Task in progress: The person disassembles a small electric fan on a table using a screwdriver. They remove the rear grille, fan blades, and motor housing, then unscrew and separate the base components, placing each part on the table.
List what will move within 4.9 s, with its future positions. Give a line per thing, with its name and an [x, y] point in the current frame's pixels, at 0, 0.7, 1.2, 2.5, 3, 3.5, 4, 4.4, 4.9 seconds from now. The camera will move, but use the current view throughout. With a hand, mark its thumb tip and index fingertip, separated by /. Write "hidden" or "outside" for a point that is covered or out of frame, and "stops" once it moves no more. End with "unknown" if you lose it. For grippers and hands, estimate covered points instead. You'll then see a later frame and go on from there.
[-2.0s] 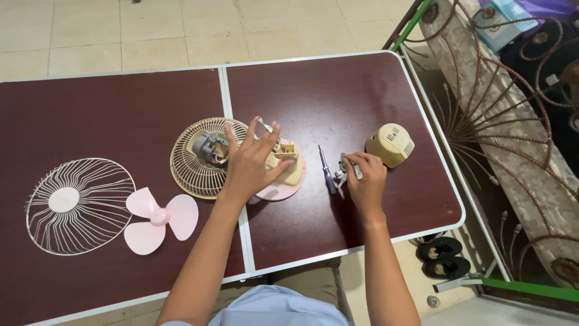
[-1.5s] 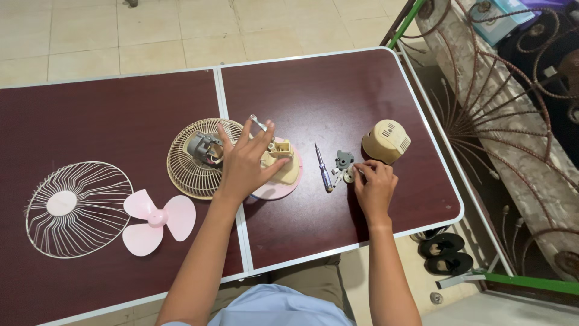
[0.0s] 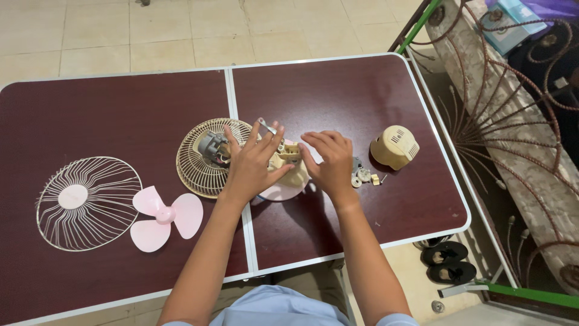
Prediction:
small grey metal link arm: [268, 127] [268, 126] [287, 123] [379, 167] [378, 172] stops
left hand: [292, 168]/[283, 127] [289, 168]/[281, 127] [294, 169]/[275, 118] [355, 213]/[358, 172] [351, 212]/[354, 173] [352, 213]/[356, 173] [351, 214]/[355, 173] [344, 204]/[347, 166] [311, 191]/[311, 157]
right hand: [301, 147]/[304, 138] [277, 142]/[280, 133] [294, 137]/[297, 129] [381, 180]/[386, 175] [382, 180]/[388, 175] [382, 180]/[387, 176] [380, 179]/[390, 168] [367, 176]/[377, 163] [335, 175]/[345, 158]

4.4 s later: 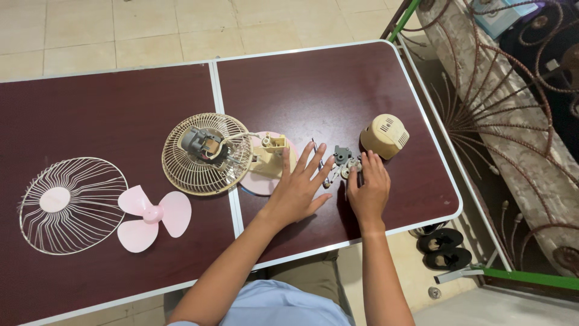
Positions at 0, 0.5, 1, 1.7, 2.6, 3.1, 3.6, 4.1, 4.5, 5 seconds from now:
pink fan base with cream stand: [268, 161] [268, 161] [268, 161] [263, 161] [261, 151] [259, 144] [255, 147] [256, 149] [257, 146] [257, 138]
cream rear grille with motor: [207, 153] [207, 153] [207, 153] [203, 151] [194, 139] [190, 131] [186, 131] [183, 129] stops
left hand: [330, 197]/[332, 158] [297, 184]/[294, 149] [261, 186]/[247, 149] [229, 186]/[234, 159] [216, 172]/[220, 144] [219, 168]/[217, 137] [218, 165]/[221, 136] [235, 158]/[221, 129] [234, 151]/[227, 139] [235, 145]/[223, 137]
right hand: [354, 168]/[363, 154] [321, 167]/[331, 150] [287, 169]/[295, 149] [274, 163]/[285, 141] [266, 143]/[273, 120] [262, 134]/[266, 130] [262, 129]/[264, 136] [266, 131]/[270, 140] [278, 118]/[274, 133] [292, 117]/[286, 116]

